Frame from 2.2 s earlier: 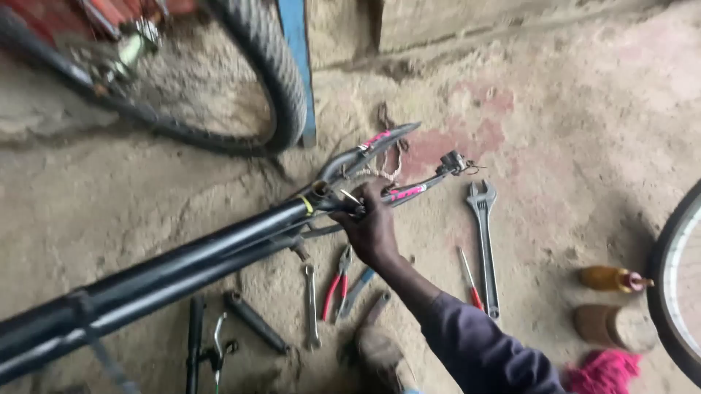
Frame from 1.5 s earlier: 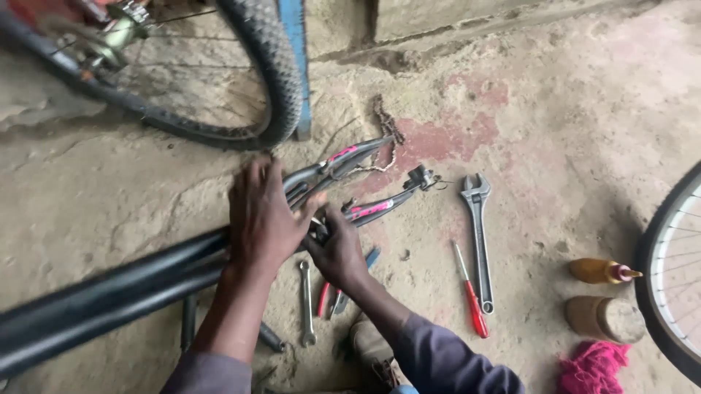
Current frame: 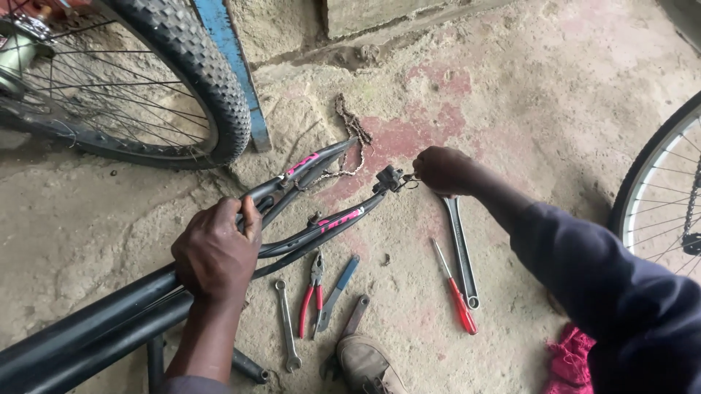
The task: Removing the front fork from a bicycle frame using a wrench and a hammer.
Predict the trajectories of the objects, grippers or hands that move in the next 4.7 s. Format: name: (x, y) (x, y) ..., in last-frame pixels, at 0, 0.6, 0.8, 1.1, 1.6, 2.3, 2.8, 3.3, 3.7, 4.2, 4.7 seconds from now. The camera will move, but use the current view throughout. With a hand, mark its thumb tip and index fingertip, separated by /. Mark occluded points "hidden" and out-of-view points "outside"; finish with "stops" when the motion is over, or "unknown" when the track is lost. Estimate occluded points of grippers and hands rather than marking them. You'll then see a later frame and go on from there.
black bicycle frame with pink decals: (166, 280) (168, 267) (170, 263) (174, 261) stops
folding hex key multi-tool: hidden (432, 179) (436, 171) (440, 170) (447, 169) (457, 166) (455, 154) (446, 142) (435, 146) (427, 143) (438, 148)
left hand: (241, 198)/(239, 214) (245, 189)/(242, 207) (248, 185)/(245, 202) (247, 186)/(243, 202) (245, 184)/(241, 202) (243, 183)/(239, 198) (247, 184)/(245, 200) stops
right hand: (420, 159)/(421, 172) (427, 179)/(425, 173) (431, 171)/(434, 169) (430, 165)/(435, 170) (422, 173)/(429, 169) (473, 169)/(467, 170) (480, 130)/(473, 131) (456, 102)/(438, 106) (443, 104)/(422, 121) (414, 133)/(424, 141) (428, 190)/(418, 187)

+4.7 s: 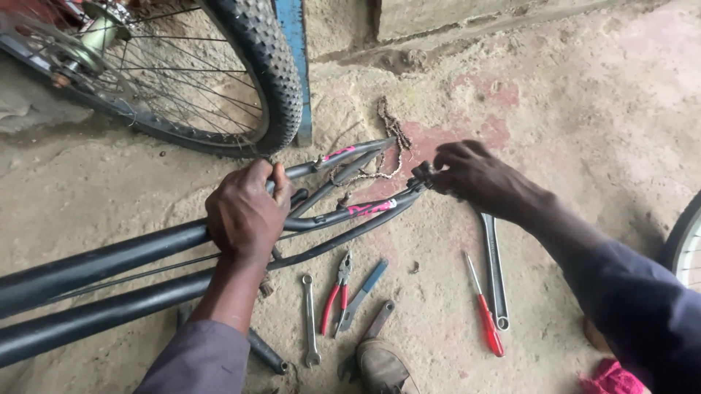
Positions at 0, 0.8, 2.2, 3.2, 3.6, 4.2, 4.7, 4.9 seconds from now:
folding hex key multi-tool: (463, 148) (481, 159) (458, 160) (469, 210) (492, 198) (483, 182) (483, 164) (473, 162)
right hand: (451, 188)/(442, 184) (500, 160)/(489, 154) (442, 164)/(451, 136) (480, 199)/(479, 199) (513, 184)/(505, 186) (504, 182)/(476, 160) (460, 163)/(460, 161) (457, 165)/(460, 165)

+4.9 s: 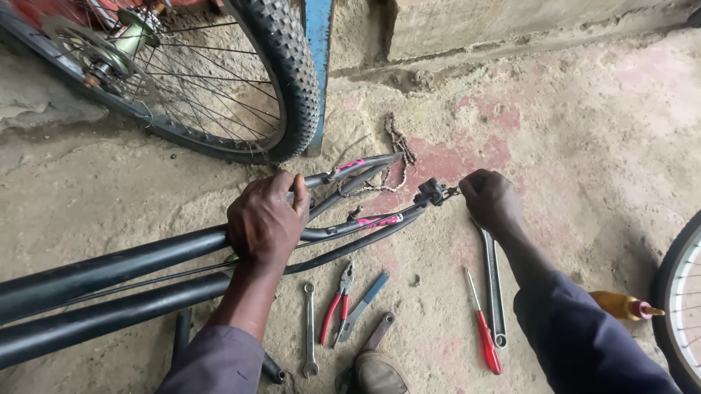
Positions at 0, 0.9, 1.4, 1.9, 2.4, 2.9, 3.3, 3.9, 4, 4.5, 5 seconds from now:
folding hex key multi-tool: (476, 186) (471, 188) (490, 182) (493, 195) (481, 179) (491, 178) (485, 180) (486, 176) (487, 178) (484, 170) (500, 176)
right hand: (462, 189)/(464, 188) (460, 190)/(461, 187) (486, 191)/(484, 169) (481, 172)/(477, 194) (480, 188)/(486, 172) (477, 177)/(485, 178) (477, 182)/(473, 182) (490, 188)/(483, 168) (496, 191)/(486, 163) (492, 181)/(480, 177) (517, 177)/(523, 161)

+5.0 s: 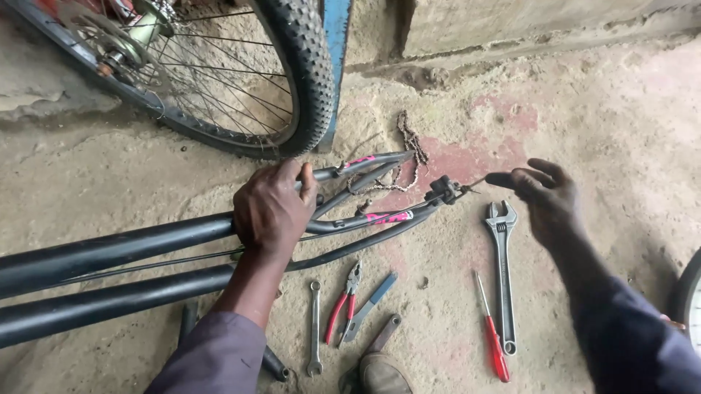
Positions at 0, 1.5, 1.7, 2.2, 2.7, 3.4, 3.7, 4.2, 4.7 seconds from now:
folding hex key multi-tool: (503, 181) (499, 163) (487, 163) (513, 154) (513, 162) (508, 170) (506, 163) (511, 157) (497, 166)
right hand: (520, 182)/(527, 166) (544, 125)/(504, 152) (517, 127)/(496, 139) (500, 132)/(490, 137) (520, 141)/(515, 138) (546, 148)/(521, 159) (501, 145)/(503, 151) (531, 137)/(505, 140) (542, 138)/(502, 153)

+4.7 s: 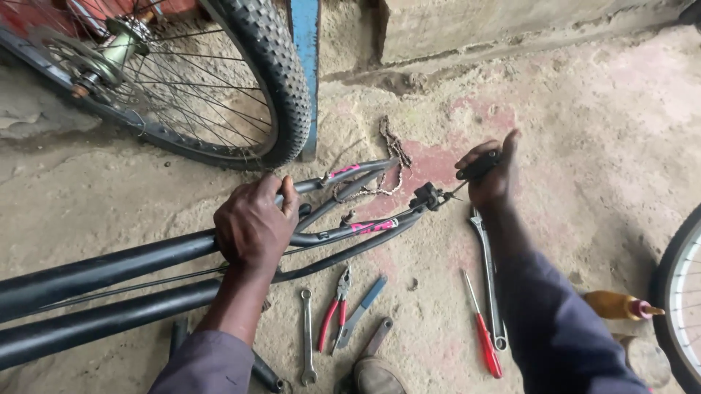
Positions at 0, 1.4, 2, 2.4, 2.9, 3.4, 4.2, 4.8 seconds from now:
folding hex key multi-tool: (480, 165) (486, 173) (491, 179) (489, 171) (489, 170) (503, 151) (465, 202) (469, 238)
left hand: (284, 181)/(279, 197) (282, 182)/(276, 196) (278, 180)/(272, 195) (279, 180)/(274, 195) (283, 185)/(279, 197) (274, 186)/(269, 200) (277, 188)/(271, 203) (270, 185)/(265, 201)
right hand: (522, 134)/(485, 152) (523, 146)/(492, 149) (501, 155)/(509, 159) (516, 156)/(509, 149) (539, 143)/(497, 162) (496, 132)/(491, 140) (446, 183)/(442, 182) (458, 199)/(455, 208)

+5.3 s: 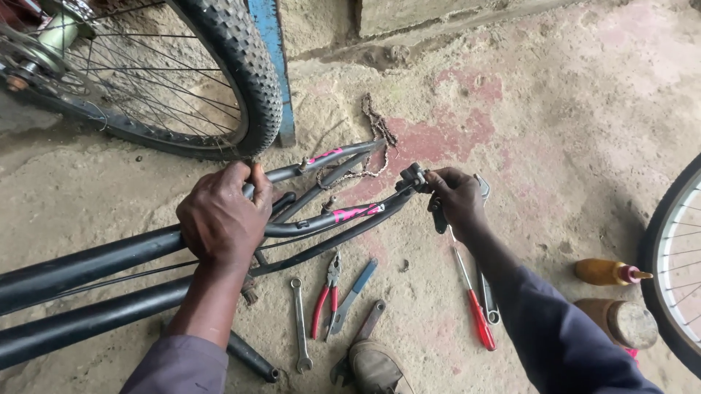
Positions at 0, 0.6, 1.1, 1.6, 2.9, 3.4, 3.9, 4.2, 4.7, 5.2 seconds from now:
black bicycle frame with pink decals: (171, 239) (176, 237) (177, 237) (178, 235) (173, 236) (172, 233) (173, 228) (174, 227) (170, 229) (166, 224)
folding hex key multi-tool: (440, 213) (383, 251) (382, 252) (389, 257) (385, 269) stops
left hand: (251, 169)/(247, 188) (256, 169)/(251, 188) (253, 169)/(249, 186) (253, 168)/(250, 183) (253, 167)/(248, 184) (256, 166)/(251, 182) (257, 162)/(252, 179) (258, 162)/(252, 177) (249, 160)/(245, 174) (248, 159)/(243, 173)
right hand: (427, 170)/(430, 181) (391, 204)/(385, 208) (381, 205)/(382, 215) (395, 212)/(390, 214) (434, 178)/(437, 183) (433, 183)/(442, 185) (439, 185)/(434, 186) (437, 184)/(439, 174) (431, 196)/(427, 194) (438, 197)/(439, 200)

